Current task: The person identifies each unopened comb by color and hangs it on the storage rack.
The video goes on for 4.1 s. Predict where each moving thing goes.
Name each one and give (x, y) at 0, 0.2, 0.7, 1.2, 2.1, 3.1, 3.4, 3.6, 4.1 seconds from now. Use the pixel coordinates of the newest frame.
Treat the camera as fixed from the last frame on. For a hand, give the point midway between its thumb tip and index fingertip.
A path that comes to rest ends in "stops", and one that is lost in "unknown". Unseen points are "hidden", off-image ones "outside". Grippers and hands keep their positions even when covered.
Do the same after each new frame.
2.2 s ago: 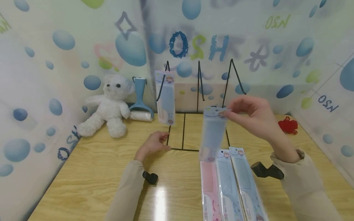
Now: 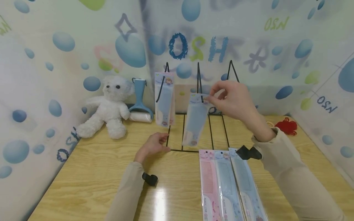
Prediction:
blue comb in clear packet: (196, 120) (196, 120) (196, 113) (196, 108) (193, 97) (196, 98) stops
right hand: (207, 98) (206, 97) (206, 91) (205, 84) (203, 77) (217, 79) (226, 107) (231, 120) (231, 136)

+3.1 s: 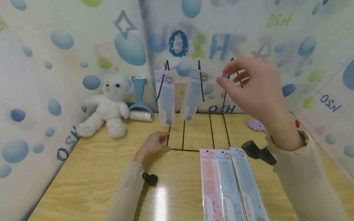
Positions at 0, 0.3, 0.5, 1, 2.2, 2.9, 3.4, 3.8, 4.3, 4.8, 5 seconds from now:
right hand: (218, 77) (228, 106) (232, 120) (233, 136) (238, 148) (236, 153) (234, 154) (232, 155) (235, 155) (242, 152) (244, 149)

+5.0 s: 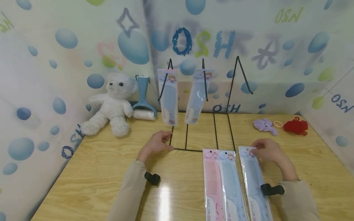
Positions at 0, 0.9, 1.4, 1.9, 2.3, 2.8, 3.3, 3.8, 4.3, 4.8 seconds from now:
blue comb in clear packet: (255, 184) (259, 180) (258, 173) (241, 138) (214, 136) (203, 127) (204, 118) (201, 111) (202, 102) (200, 102)
right hand: (249, 150) (258, 141) (261, 135) (258, 115) (228, 110) (215, 103) (211, 95) (209, 86) (209, 80) (209, 77)

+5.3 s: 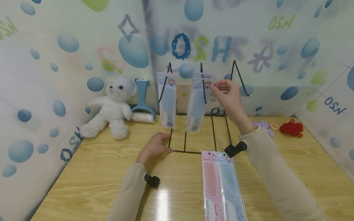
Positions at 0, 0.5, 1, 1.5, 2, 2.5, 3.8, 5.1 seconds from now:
blue comb in clear packet: (230, 187) (230, 187) (230, 187) (230, 187) (230, 187) (230, 186) (231, 186) (235, 179)
right hand: (209, 87) (211, 111) (219, 133) (225, 144) (226, 150) (226, 155) (228, 157) (236, 144)

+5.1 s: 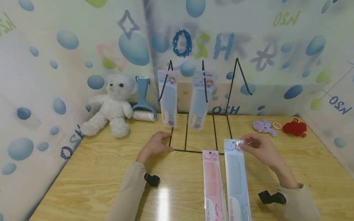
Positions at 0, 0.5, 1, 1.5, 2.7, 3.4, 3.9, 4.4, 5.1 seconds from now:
blue comb in clear packet: (237, 180) (239, 178) (241, 175) (241, 163) (246, 126) (243, 121) (240, 116) (237, 106) (231, 99)
right hand: (238, 144) (242, 140) (248, 135) (254, 128) (267, 101) (257, 95) (254, 90) (250, 83) (247, 75)

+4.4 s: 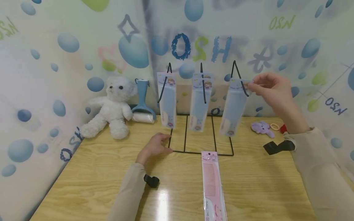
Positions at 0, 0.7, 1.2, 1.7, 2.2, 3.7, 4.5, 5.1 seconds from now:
blue comb in clear packet: (235, 107) (229, 101) (231, 97) stops
right hand: (247, 84) (244, 77) (243, 73) (257, 73) (257, 107) (213, 148) (213, 157) (215, 157)

